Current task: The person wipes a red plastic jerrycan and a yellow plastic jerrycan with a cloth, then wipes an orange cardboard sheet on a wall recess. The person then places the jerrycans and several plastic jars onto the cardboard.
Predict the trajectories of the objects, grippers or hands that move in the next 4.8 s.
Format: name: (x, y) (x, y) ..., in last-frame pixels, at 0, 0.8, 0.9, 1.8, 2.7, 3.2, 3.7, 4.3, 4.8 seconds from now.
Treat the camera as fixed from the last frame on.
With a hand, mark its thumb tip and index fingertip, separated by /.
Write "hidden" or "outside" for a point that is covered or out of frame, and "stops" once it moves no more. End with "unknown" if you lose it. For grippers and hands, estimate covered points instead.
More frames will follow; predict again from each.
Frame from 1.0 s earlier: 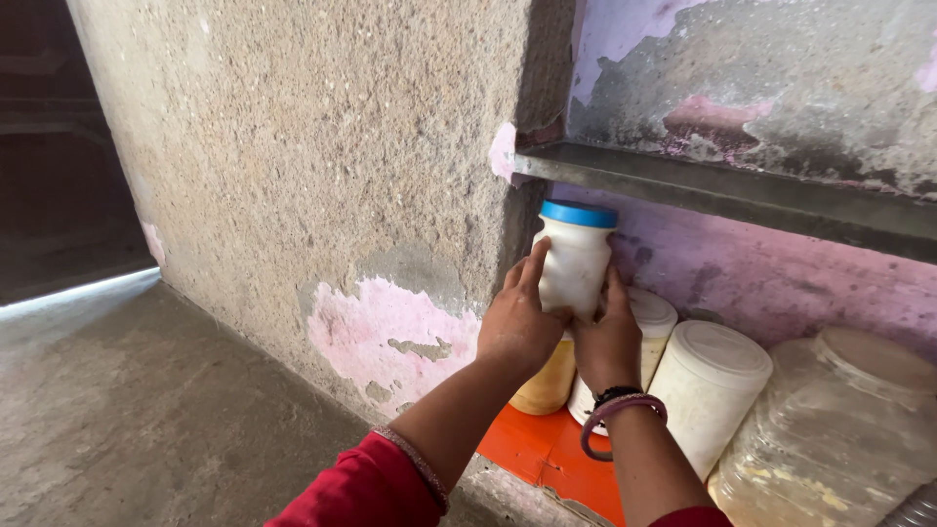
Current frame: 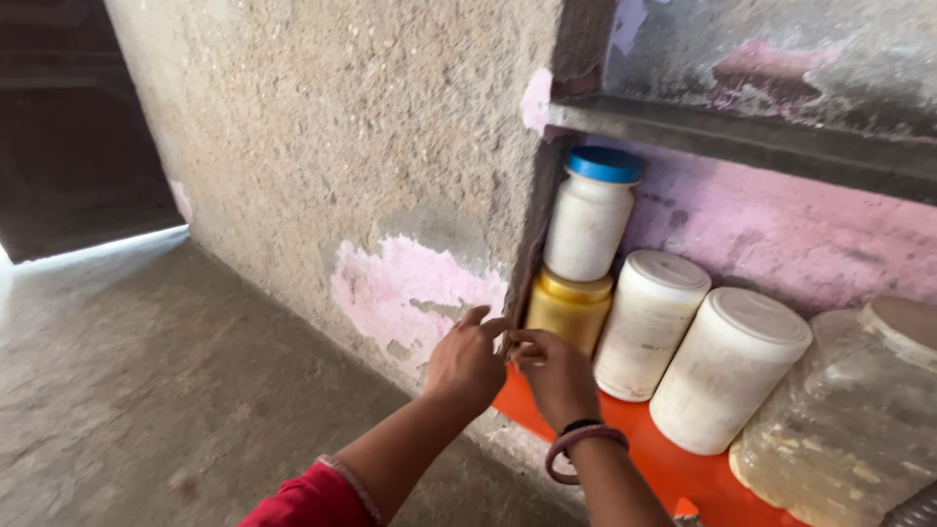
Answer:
greyish plastic jar with red lid: hidden outside outside outside (646, 246) (727, 206) (696, 194) (674, 203) (674, 203)
left hand: (494, 355)/(505, 324) outside/(368, 511) outside/(362, 522) outside/(366, 525) (610, 336)/(591, 220) (691, 302)/(693, 184) (669, 304)/(662, 229) (473, 234)/(447, 160) (302, 208)/(291, 158)
right hand: (518, 362)/(515, 330) outside/(385, 479) outside/(381, 481) (437, 515)/(458, 467) (605, 271)/(634, 232) (694, 222)/(725, 195) (686, 240)/(717, 224) (484, 230)/(515, 154) (339, 196)/(360, 112)

